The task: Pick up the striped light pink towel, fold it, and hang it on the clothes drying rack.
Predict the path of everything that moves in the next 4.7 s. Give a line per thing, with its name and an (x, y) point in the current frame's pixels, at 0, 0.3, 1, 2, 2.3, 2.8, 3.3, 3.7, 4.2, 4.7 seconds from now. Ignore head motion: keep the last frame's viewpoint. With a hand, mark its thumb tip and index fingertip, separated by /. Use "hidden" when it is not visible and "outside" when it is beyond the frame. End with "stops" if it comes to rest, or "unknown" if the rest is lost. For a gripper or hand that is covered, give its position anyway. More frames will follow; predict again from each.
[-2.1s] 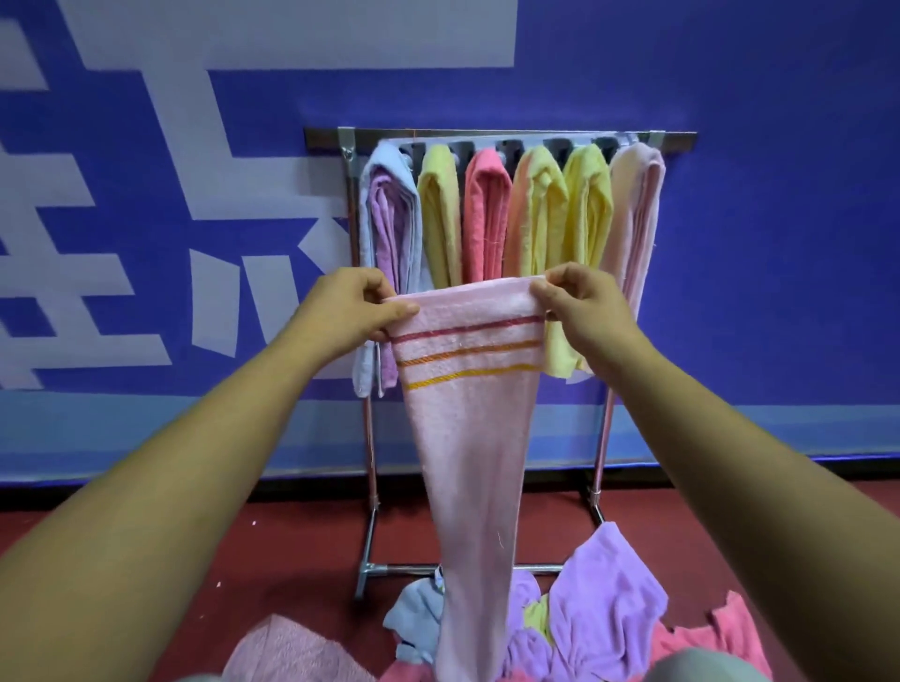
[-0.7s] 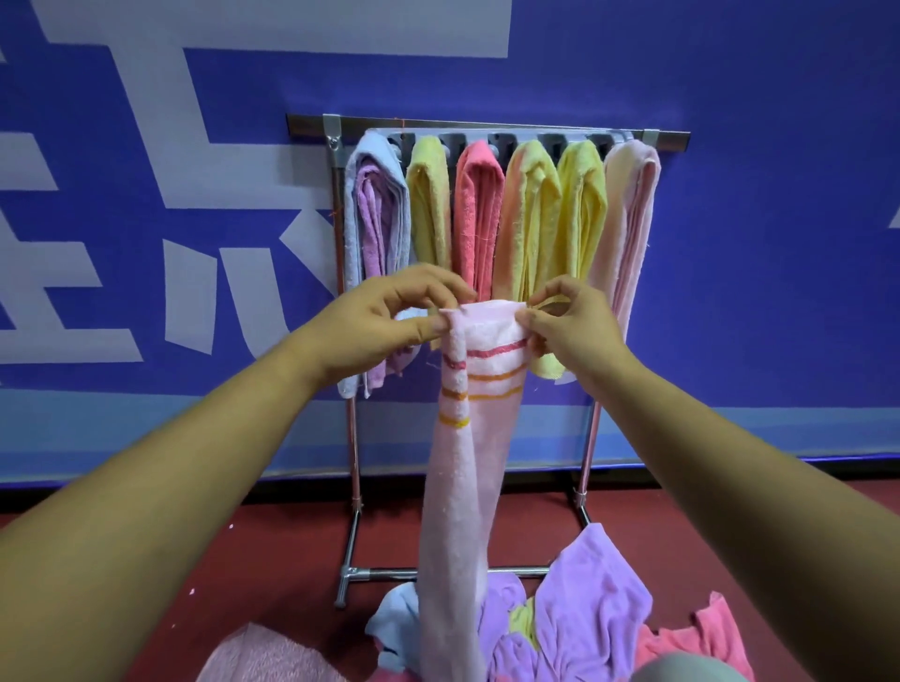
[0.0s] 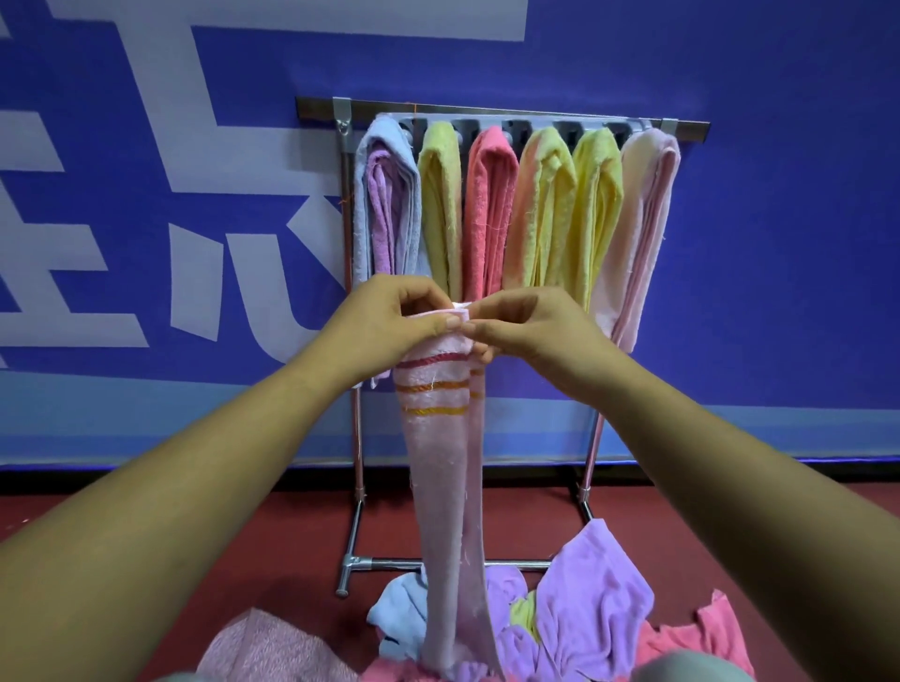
striped light pink towel: (444, 471) (445, 459) (461, 471) (459, 442) (438, 441) (441, 442) (464, 429) (455, 402) (464, 302) (440, 180)
left hand: (462, 320)/(459, 320) (464, 326)/(458, 327) (451, 308)/(440, 295) (441, 490)/(440, 480) (433, 440)/(443, 419) (462, 388)/(475, 376) (436, 399)/(451, 405) (454, 370)/(460, 380) (447, 258)/(445, 277) (444, 130)/(463, 144)
right hand: (466, 327)/(459, 324) (464, 336)/(467, 337) (501, 301)/(506, 299) (495, 246)/(507, 261) (557, 356)/(574, 362) (459, 376)/(453, 387) (507, 402)/(507, 390) (476, 357)/(481, 368) (477, 258)/(467, 274) (458, 135)/(452, 147)

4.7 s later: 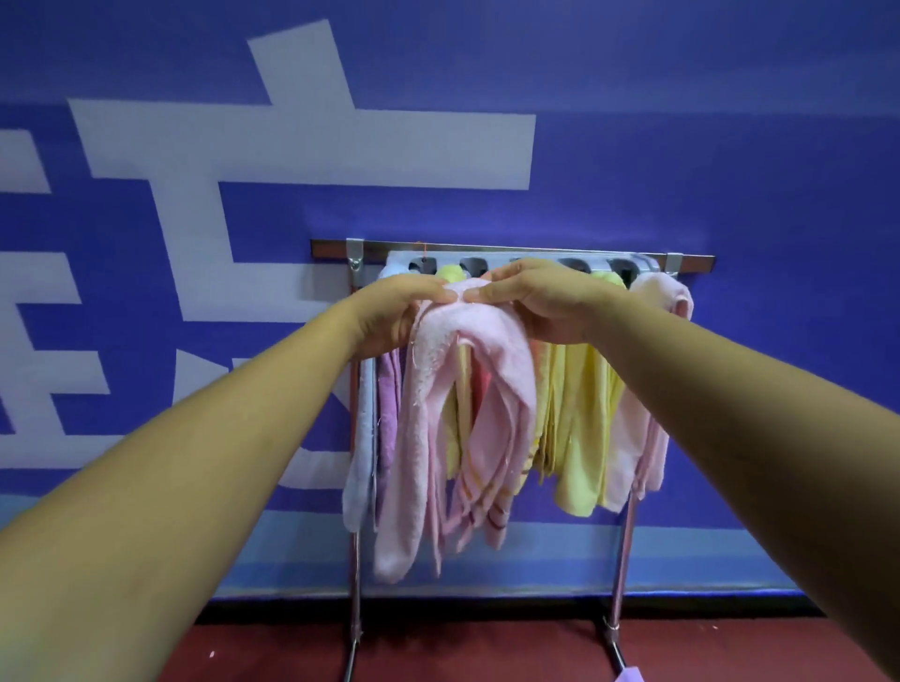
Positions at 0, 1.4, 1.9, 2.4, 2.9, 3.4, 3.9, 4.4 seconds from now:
striped light pink towel: (450, 345) (436, 334) (437, 339) (435, 344) (437, 353) (444, 347) (436, 360) (479, 451)
left hand: (454, 301)/(473, 309) (427, 270)/(437, 270) (456, 292)/(450, 265) (431, 332)/(435, 301) (424, 353)/(431, 326) (445, 364)/(430, 347) (416, 409)/(411, 405) (429, 498)/(426, 470)
right hand: (469, 305)/(462, 310) (476, 271)/(473, 268) (470, 298)/(460, 303) (463, 314)/(455, 290) (469, 349)/(459, 308) (462, 378)/(457, 341) (474, 407)/(470, 387) (454, 497)/(456, 451)

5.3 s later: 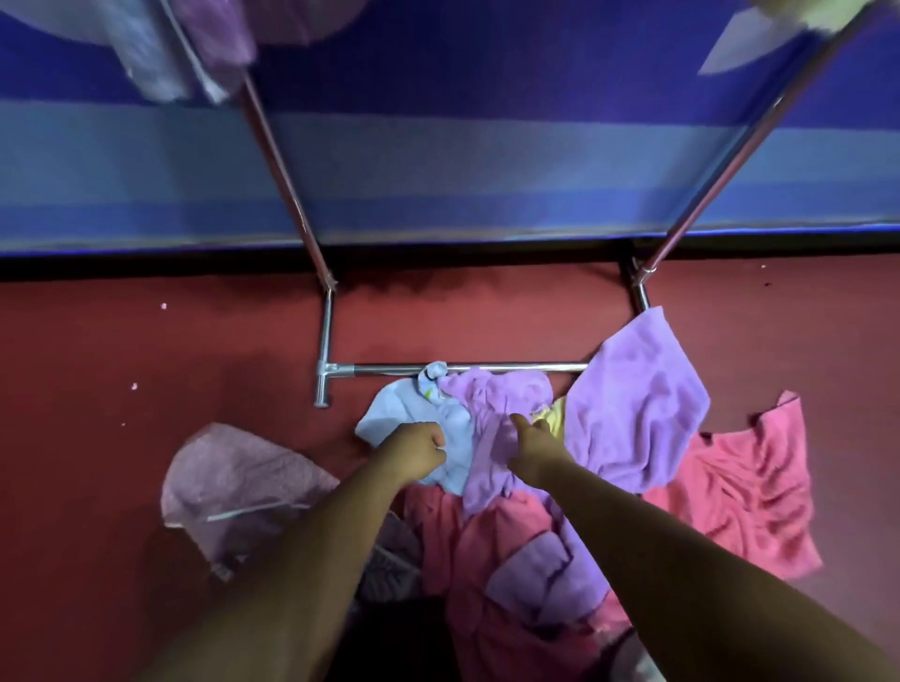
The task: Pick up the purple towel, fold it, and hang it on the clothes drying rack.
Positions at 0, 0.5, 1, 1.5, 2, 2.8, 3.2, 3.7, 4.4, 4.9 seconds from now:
purple towel: (492, 422) (500, 426) (498, 451) (518, 470) outside hidden outside outside (522, 573) outside
left hand: (437, 451)/(437, 452) (482, 480)/(462, 476) (465, 361)/(458, 374) (496, 263)/(511, 120) unknown
right hand: (507, 450)/(513, 422) (504, 455)/(499, 456) (543, 348)/(541, 345) (582, 320)/(578, 256) (857, 430)/outside unknown

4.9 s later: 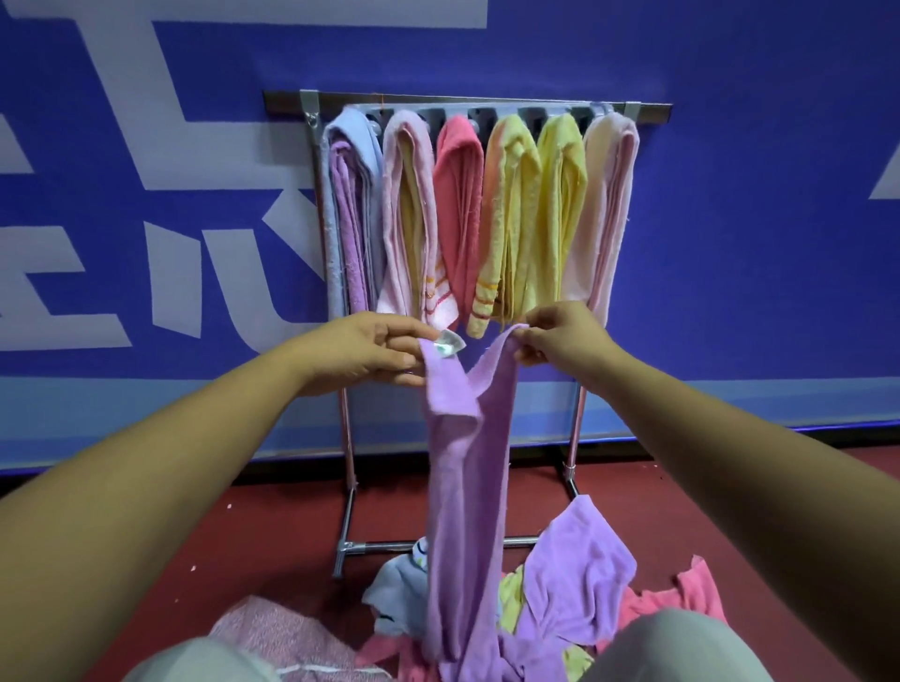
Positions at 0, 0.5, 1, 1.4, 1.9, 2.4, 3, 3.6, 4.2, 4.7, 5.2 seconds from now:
purple towel: (467, 492) (431, 481) (444, 464) (435, 430) (414, 422) (419, 419) (445, 440) (443, 452) (422, 457) (419, 457) (432, 457)
left hand: (416, 364)/(439, 350) (439, 332)/(424, 342) (399, 371)/(362, 379) (397, 277)/(372, 282) (374, 255)/(357, 260) (365, 255)/(368, 255) (393, 322)/(417, 320) (412, 313)/(420, 317) (424, 303)/(425, 302) (432, 301)/(417, 298) (407, 330)/(395, 323)
right hand: (520, 333)/(518, 339) (432, 357)/(455, 363) (484, 334)/(492, 341) (492, 280)/(497, 275) (491, 277)/(497, 274) (488, 265)/(506, 251) (491, 272)/(492, 269) (490, 297)/(497, 301) (456, 300)/(462, 289) (424, 305)/(435, 307) (451, 312)/(461, 313)

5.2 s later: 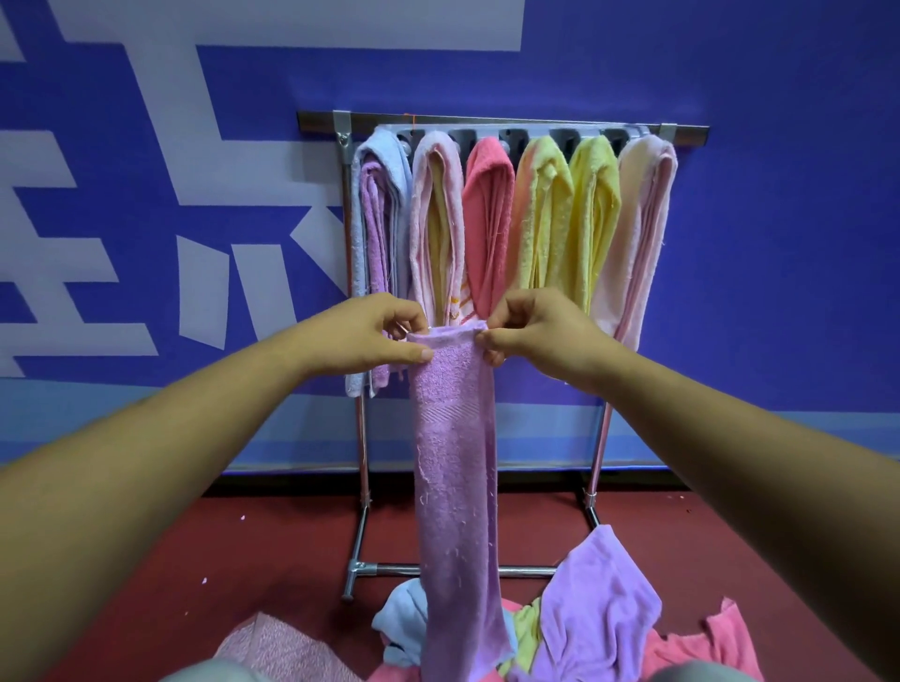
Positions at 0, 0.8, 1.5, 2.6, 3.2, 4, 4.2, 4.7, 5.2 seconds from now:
purple towel: (457, 492) (442, 465) (460, 462) (447, 456) (486, 405) (495, 293) (499, 275) (472, 230) (463, 260)
left hand: (435, 358)/(423, 349) (448, 303)/(439, 304) (462, 419)/(466, 405) (472, 399)/(488, 385) (475, 345)/(496, 345) (513, 201)/(510, 213) (504, 197)/(509, 211) (491, 105)/(504, 114) (463, 143)/(467, 122)
right hand: (481, 339)/(492, 341) (488, 306)/(497, 284) (476, 278)/(484, 283) (484, 397)/(487, 398) (526, 373)/(504, 378) (539, 202)/(525, 218) (546, 181)/(546, 186) (522, 105)/(533, 109) (516, 144)/(507, 132)

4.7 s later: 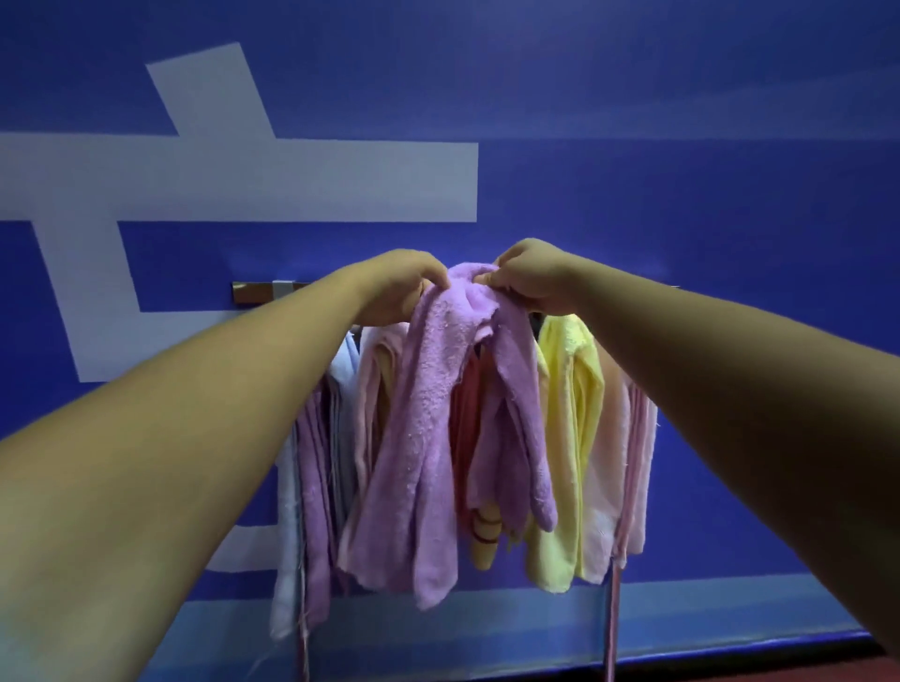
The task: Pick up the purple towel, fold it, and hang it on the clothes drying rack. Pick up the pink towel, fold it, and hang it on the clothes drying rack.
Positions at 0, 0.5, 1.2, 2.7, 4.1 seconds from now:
purple towel: (436, 387) (427, 415) (437, 457) (446, 440) (455, 494)
left hand: (444, 292)/(459, 302) (418, 319)/(421, 296) (438, 350)/(448, 323) (448, 456)/(450, 430) outside
right hand: (480, 284)/(493, 291) (477, 319)/(466, 305) (467, 384)/(458, 374) (496, 456)/(497, 429) outside

